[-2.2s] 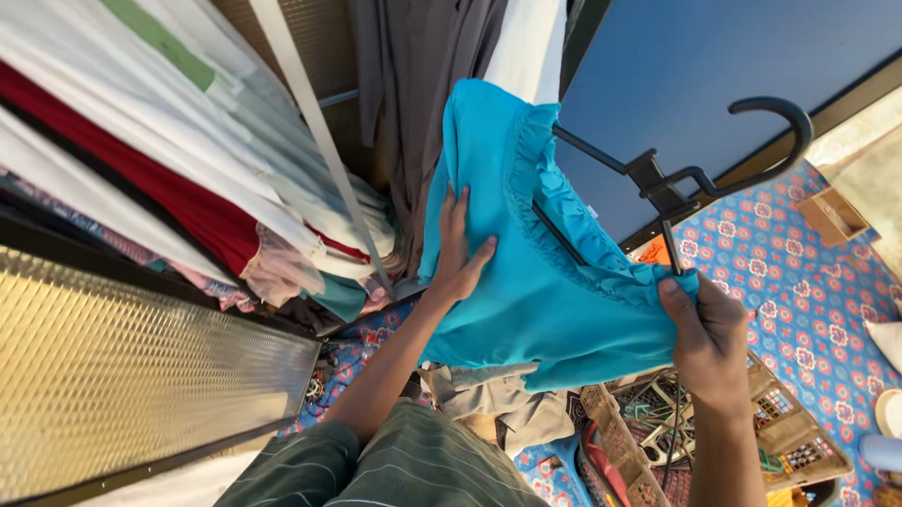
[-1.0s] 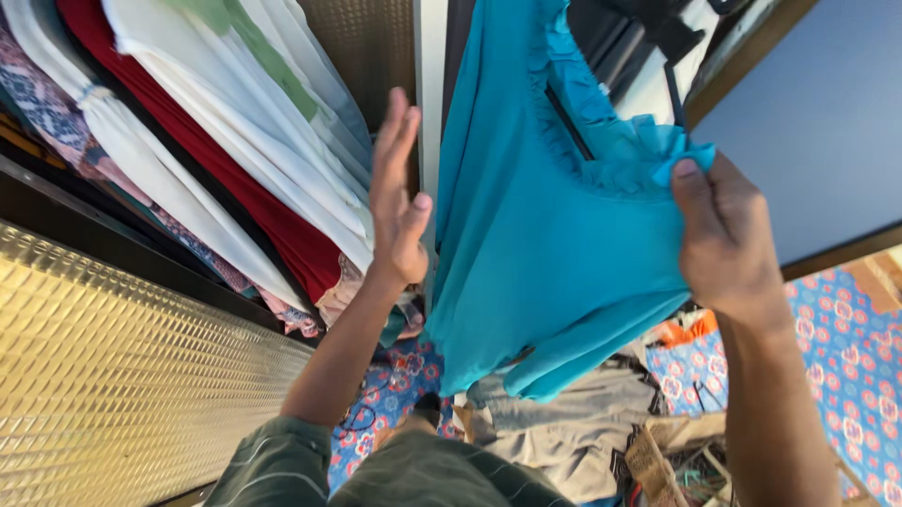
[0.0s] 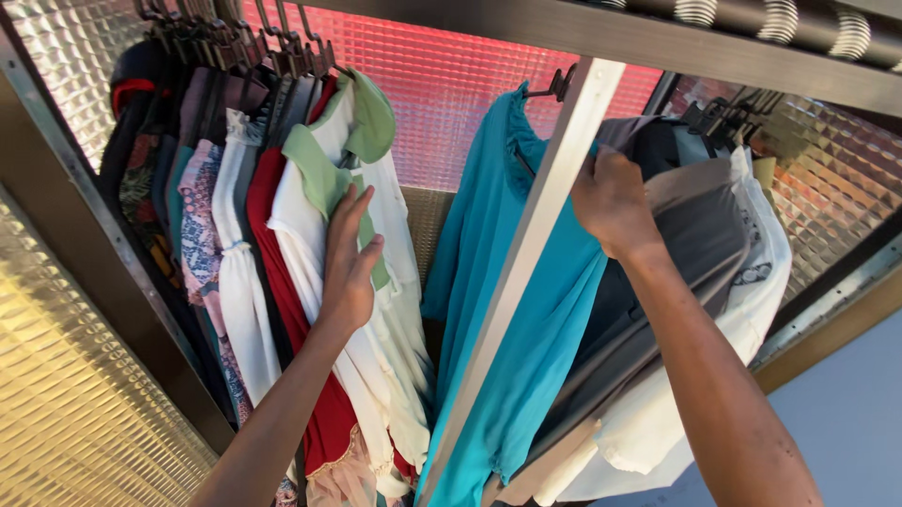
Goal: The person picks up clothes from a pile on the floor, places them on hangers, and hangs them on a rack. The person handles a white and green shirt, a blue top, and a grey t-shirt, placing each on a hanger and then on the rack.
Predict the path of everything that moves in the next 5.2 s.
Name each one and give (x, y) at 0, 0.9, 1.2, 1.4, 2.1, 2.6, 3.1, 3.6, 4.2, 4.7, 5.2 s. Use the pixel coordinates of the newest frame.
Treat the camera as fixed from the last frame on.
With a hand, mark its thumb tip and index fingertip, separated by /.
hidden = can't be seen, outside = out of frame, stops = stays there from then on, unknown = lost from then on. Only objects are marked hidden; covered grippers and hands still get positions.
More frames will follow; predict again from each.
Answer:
turquoise ruffled top: (507, 296) (395, 301) (395, 301) (395, 301) (379, 282) (440, 283) (428, 297) (431, 281) (429, 289) (384, 356) (384, 356)
black plastic hanger: (558, 87) (418, 86) (418, 86) (418, 86) (319, 60) hidden hidden hidden hidden hidden hidden
left hand: (378, 240)/(371, 189) (350, 240)/(328, 172) (317, 228)/(290, 176) (310, 219)/(288, 169) (238, 208)/(194, 138) (405, 297)/(335, 237) (353, 303)/(304, 262) (361, 308)/(312, 260) (368, 335)/(337, 305) (372, 398)/(364, 351) outside
right hand: (575, 162)/(580, 175) (486, 134)/(487, 166) (578, 299)/(571, 303) (431, 253)/(467, 208) (344, 72)/(345, 45) (438, 394)/(447, 376) (437, 354)/(445, 345) (433, 327)/(439, 316) (450, 327)/(449, 320) (443, 371)/(439, 355) outside

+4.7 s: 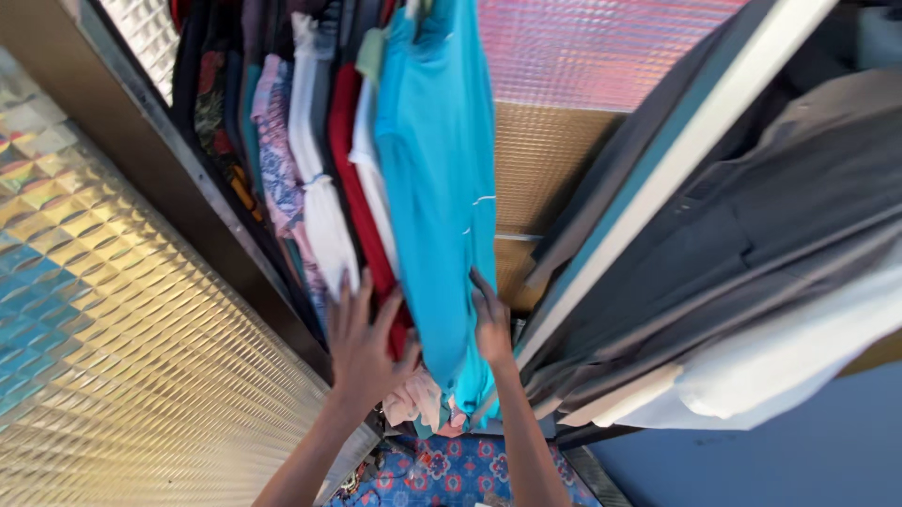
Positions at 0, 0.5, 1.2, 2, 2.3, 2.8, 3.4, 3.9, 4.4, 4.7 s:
left hand: (408, 331)/(397, 286) (488, 480)/(498, 443) outside outside outside outside outside outside outside outside
right hand: (476, 293)/(471, 275) outside outside outside outside outside outside outside outside outside

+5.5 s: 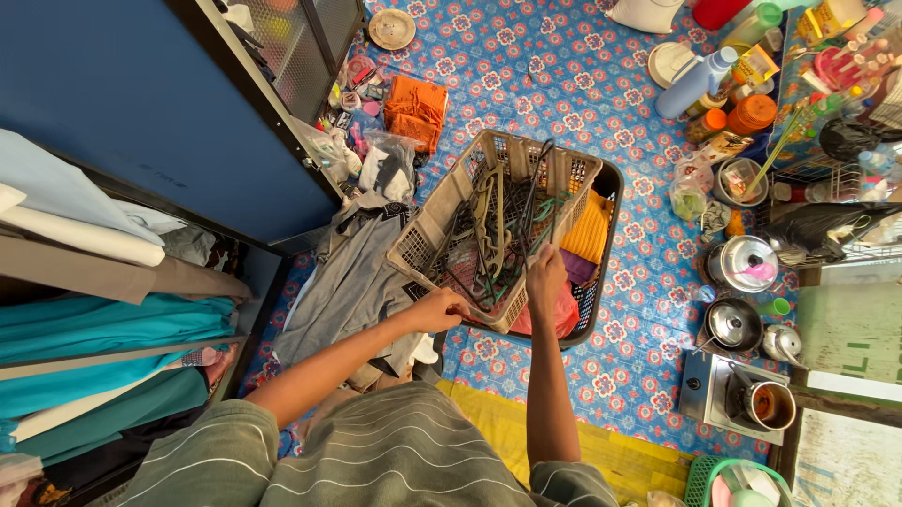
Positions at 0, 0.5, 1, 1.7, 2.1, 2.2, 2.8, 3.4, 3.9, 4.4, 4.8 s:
black plastic hanger: (536, 211) (557, 188) (434, 227) (293, 333) (377, 319) (384, 305) (397, 312) (417, 337) (354, 290) (345, 298) (299, 310)
grey shirt with black patterned trim: (345, 289) (345, 289) (345, 289) (345, 289) (345, 289) (345, 289) (360, 306) (340, 318) (307, 336) (290, 338) (320, 343)
left hand: (459, 320)/(465, 314) (461, 279)/(468, 284) (375, 240)/(386, 241) (255, 312)/(263, 297) (288, 324)/(294, 314) (300, 325)/(303, 318) (343, 356)/(324, 335) (306, 317)/(316, 304) (287, 337)/(278, 338) (244, 329)/(243, 351) (317, 295)/(318, 318)
right hand: (552, 245)/(544, 260) (574, 265)/(563, 288) (431, 299)/(431, 288) (323, 355)/(341, 367) (380, 369)/(384, 379) (387, 362)/(391, 372) (401, 351)/(403, 362) (413, 377)/(416, 394) (317, 308)/(348, 314) (320, 330)/(329, 333) (272, 373)/(281, 368)

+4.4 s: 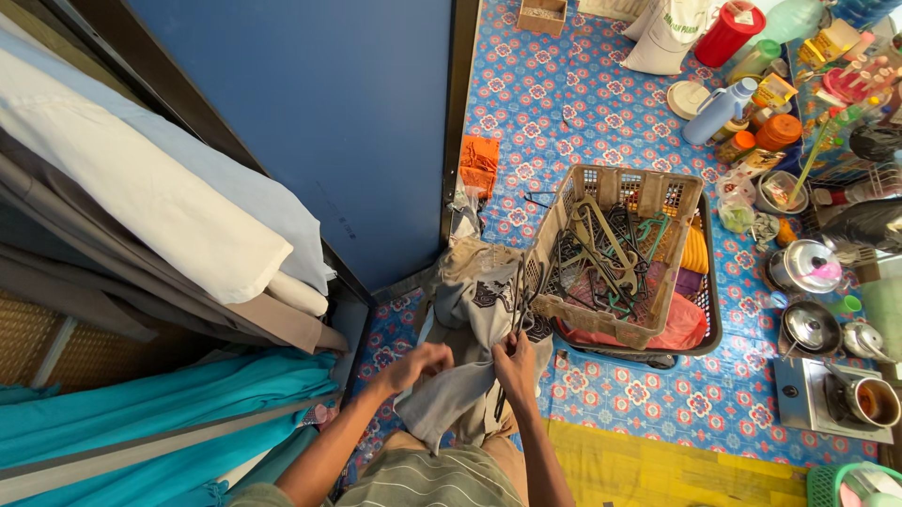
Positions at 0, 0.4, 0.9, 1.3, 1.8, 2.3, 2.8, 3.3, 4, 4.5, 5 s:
black plastic hanger: (516, 313) (508, 320) (555, 306) (622, 315) (650, 339) (612, 217) (547, 229) (642, 245) (693, 221) (730, 204) (791, 226)
grey shirt with black patterned trim: (465, 359) (488, 361) (487, 389) (514, 397) (507, 314) (522, 303) (510, 343) (476, 310) (545, 325) (578, 324) (585, 259)
left hand: (445, 350)/(441, 372) (472, 318)/(463, 345) (485, 337)/(463, 327) (474, 315)/(483, 320) (469, 253)/(482, 241) (530, 313)/(540, 309) (508, 321)/(521, 309) (439, 258)/(436, 247) (484, 253)/(482, 246) (570, 270)/(555, 252) (565, 178)/(600, 145)
right hand: (497, 346)/(507, 347) (494, 381)/(505, 374) (550, 410)/(565, 391) (615, 430)/(634, 414) (628, 405)/(650, 403) (561, 285)/(581, 253) (528, 307)/(545, 289) (620, 294)/(627, 276) (638, 294)/(675, 272) (687, 308)/(728, 284) (731, 287)/(758, 278)

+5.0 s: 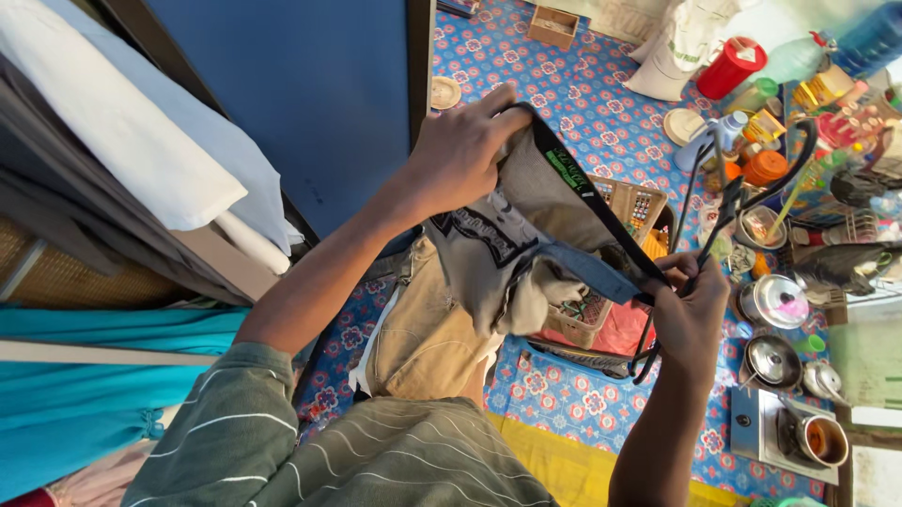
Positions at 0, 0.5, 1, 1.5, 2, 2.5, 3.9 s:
black plastic hanger: (705, 225) (637, 191) (609, 226) (622, 248) (652, 290) (613, 331) (477, 234)
grey shirt with black patterned trim: (514, 239) (470, 244) (429, 262) (441, 263) (471, 264) (480, 262) (404, 240)
left hand: (488, 149)/(522, 119) (490, 169)/(526, 130) (394, 143)/(405, 156) (409, 179)/(429, 130) (470, 195)/(502, 152) (484, 199)/(521, 158) (435, 175)/(435, 176)
right hand: (646, 281)/(669, 273) (524, 252)/(574, 236) (560, 282)/(583, 266) (556, 297)/(590, 291) (587, 312)/(618, 323) (653, 375)/(646, 407) (559, 270)/(532, 274)

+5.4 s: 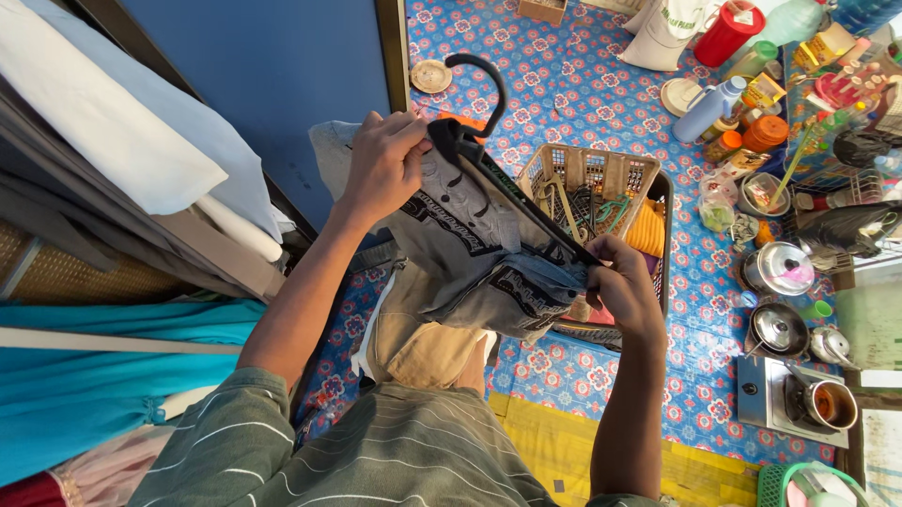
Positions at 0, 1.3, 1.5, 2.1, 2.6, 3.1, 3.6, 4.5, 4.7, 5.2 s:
black plastic hanger: (465, 148) (482, 143) (512, 135) (552, 128) (573, 122) (564, 134) (550, 149) (530, 94) (517, 60) (523, 102)
grey shirt with black patterned trim: (472, 239) (440, 255) (433, 233) (471, 233) (486, 226) (498, 225) (487, 240) (496, 203) (504, 192) (476, 222)
left hand: (425, 135)/(424, 139) (440, 155)/(428, 154) (418, 137)/(413, 125) (462, 172)/(469, 142) (461, 182)/(456, 172) (467, 191)/(474, 157) (441, 135)/(442, 122) (416, 118)/(415, 117) (409, 105)/(407, 98) (412, 112)/(414, 99)
right hand: (592, 277)/(584, 259) (506, 202)/(505, 174) (544, 188)/(550, 178) (578, 185)/(581, 183) (595, 179)/(598, 181) (592, 187)/(591, 185) (592, 196)/(598, 193) (515, 227)/(549, 230) (503, 218)/(509, 232) (538, 230)/(565, 230)

